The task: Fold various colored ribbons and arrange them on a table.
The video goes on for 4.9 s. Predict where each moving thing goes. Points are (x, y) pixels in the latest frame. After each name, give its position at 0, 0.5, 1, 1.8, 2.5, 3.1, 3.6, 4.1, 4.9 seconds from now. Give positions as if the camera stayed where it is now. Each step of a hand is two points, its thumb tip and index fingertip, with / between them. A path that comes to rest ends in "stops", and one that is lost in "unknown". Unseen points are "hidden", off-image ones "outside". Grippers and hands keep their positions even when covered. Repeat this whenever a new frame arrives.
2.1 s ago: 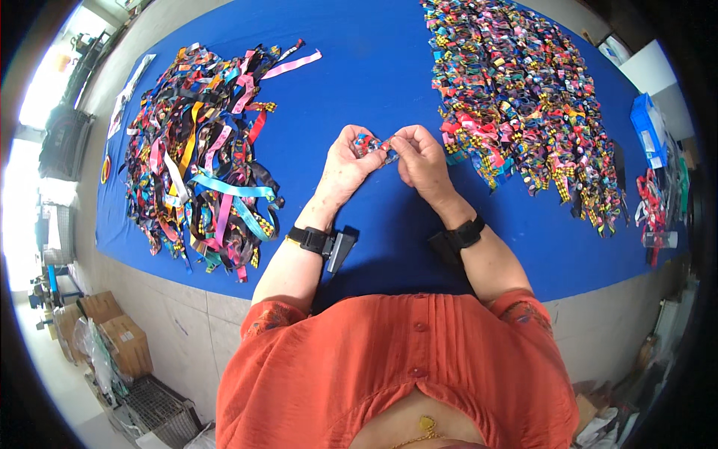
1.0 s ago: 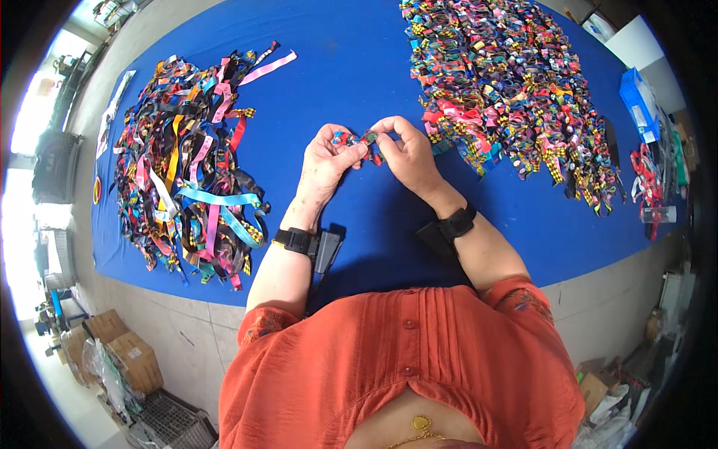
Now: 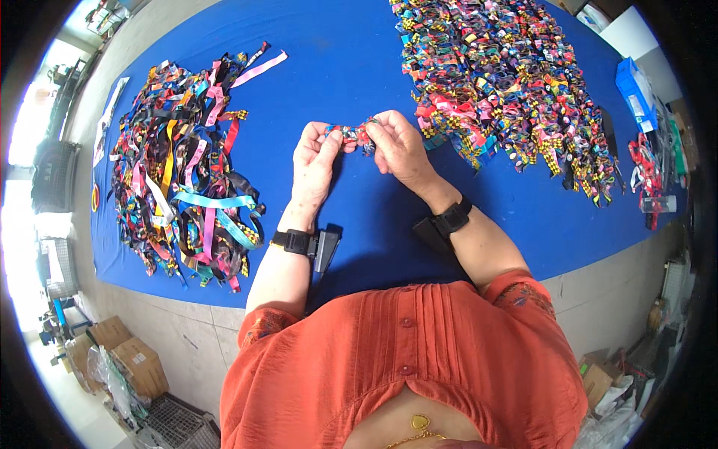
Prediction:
red and blue patterned ribbon bow: (352, 135) (358, 134) (350, 135) (364, 155) (369, 156) (358, 140) (362, 135) (347, 149) (361, 162)
left hand: (339, 132)/(339, 132) (355, 140)/(348, 129) (333, 129)/(340, 129) (361, 148)/(361, 145) (363, 149)/(363, 149) (354, 140)/(356, 144) (349, 141)/(356, 142) (341, 156)/(346, 150) (348, 165)/(354, 156)
right hand: (370, 125)/(371, 130) (367, 131)/(365, 133) (377, 123)/(372, 116) (364, 135)/(365, 134) (368, 131)/(368, 133) (364, 136)/(365, 136) (367, 130)/(366, 129) (359, 140)/(366, 136) (366, 130)/(370, 130)

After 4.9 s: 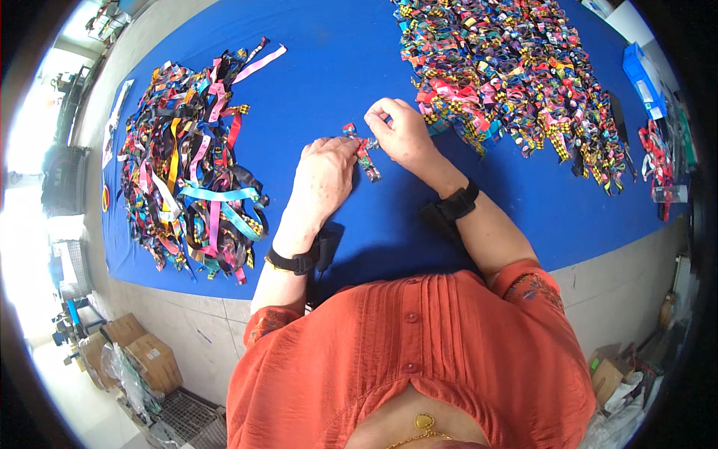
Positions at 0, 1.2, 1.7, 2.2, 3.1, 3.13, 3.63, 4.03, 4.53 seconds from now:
left hand: (349, 154)/(355, 145) (358, 171)/(366, 148) stops
right hand: (367, 118)/(371, 118) (364, 125)/(374, 123) (385, 146)/(394, 143) (384, 147)/(395, 144) (389, 158)/(386, 143) (389, 158)/(386, 143) (384, 155)/(383, 140) (380, 156)/(382, 144) (380, 157)/(388, 147)

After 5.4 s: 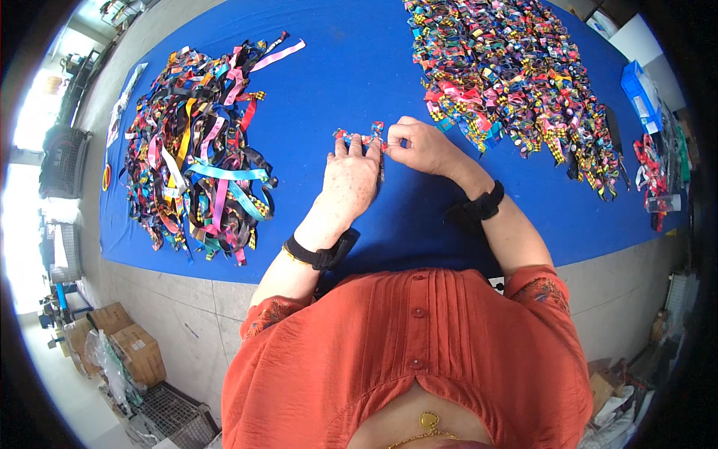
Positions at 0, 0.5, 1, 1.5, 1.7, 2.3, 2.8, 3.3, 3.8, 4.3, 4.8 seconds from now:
left hand: (369, 163)/(372, 138) (370, 166)/(372, 138) (370, 167)/(372, 139) (368, 168)/(372, 139) (368, 166)/(372, 138) (372, 161)/(374, 136) (372, 159)/(373, 138) (366, 158)/(373, 140) (361, 136)/(355, 122) (371, 138)/(372, 131) (376, 128)/(372, 126)
right hand: (392, 147)/(397, 146) (398, 161)/(401, 147) (395, 151)/(400, 138) (400, 151)/(402, 139) (398, 151)/(403, 138) (374, 126)/(382, 121) (390, 138)/(401, 129) (398, 142)/(399, 135) (384, 140)/(384, 136) (389, 134)/(393, 128) (388, 133)/(392, 132)

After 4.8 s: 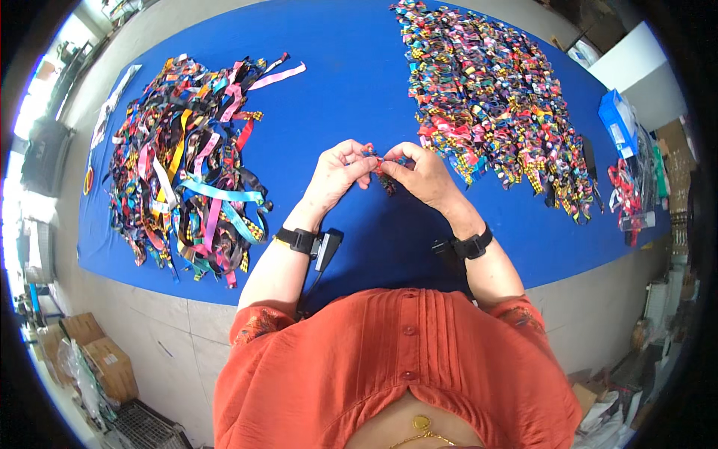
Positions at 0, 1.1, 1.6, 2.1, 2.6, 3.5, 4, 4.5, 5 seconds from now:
red and blue patterned ribbon bow: (379, 167) (378, 163) (407, 160) (514, 237) (560, 224) (565, 210) (555, 199) hidden hidden
left hand: (372, 158)/(368, 156) (373, 161)/(369, 162) (379, 172)/(381, 172) (370, 172)/(374, 171) (362, 164)/(366, 164) (360, 164)/(365, 163) (363, 167)/(368, 166) (376, 166)/(381, 167) (378, 167)/(383, 167)
right hand: (384, 164)/(386, 163) (384, 158)/(385, 159) (422, 154)/(422, 154) (531, 236)/(531, 234) (568, 224)/(568, 221) (561, 195)/(568, 194) (561, 173)/(562, 173) (375, 221)/(373, 223) (367, 212)/(352, 221)

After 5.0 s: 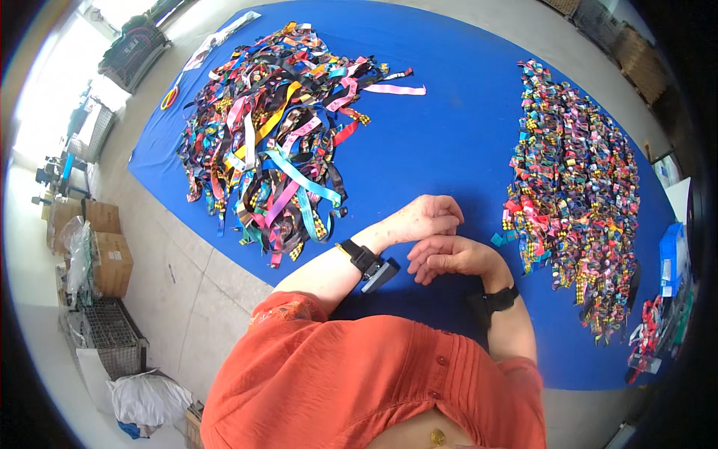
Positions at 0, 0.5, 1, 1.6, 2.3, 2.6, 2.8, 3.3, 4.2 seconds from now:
left hand: (456, 220)/(460, 222) (456, 222)/(460, 224) (456, 222)/(459, 224) (457, 220)/(460, 223) (458, 220)/(460, 224) (458, 221)/(459, 223) (458, 221)/(459, 223) (343, 116)/(340, 114) (364, 129)/(372, 128)

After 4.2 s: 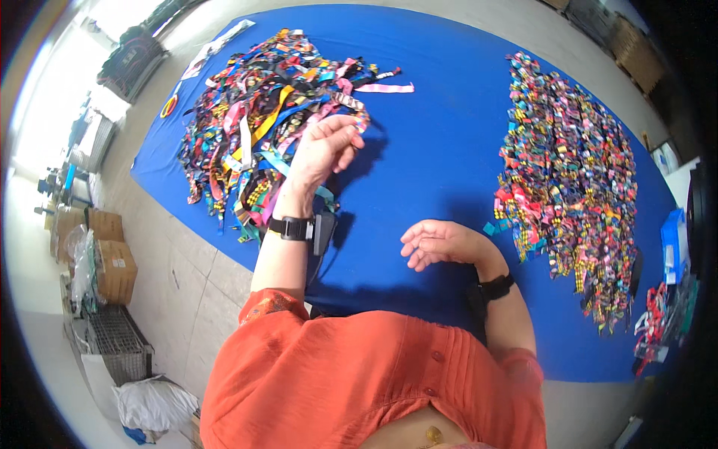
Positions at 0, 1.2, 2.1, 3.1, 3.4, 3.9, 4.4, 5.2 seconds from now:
red patterned ribbon with turquoise end: (351, 106) (412, 223) (433, 243) (442, 248) (443, 254) (441, 252) (433, 250) (440, 251)
left hand: (352, 127)/(360, 125) (400, 211)/(399, 210) (353, 203)/(348, 201) (339, 206)/(336, 199) (335, 204)/(332, 198) (386, 216)/(380, 210) (406, 234)/(400, 229) (346, 205)/(344, 201)
right hand: (419, 241)/(406, 241) (419, 225)/(418, 225) (502, 277)/(508, 284) (536, 284)/(539, 290) (532, 292)/(537, 292) (495, 265)/(501, 265) (445, 252)/(446, 245) (518, 288)/(521, 286)

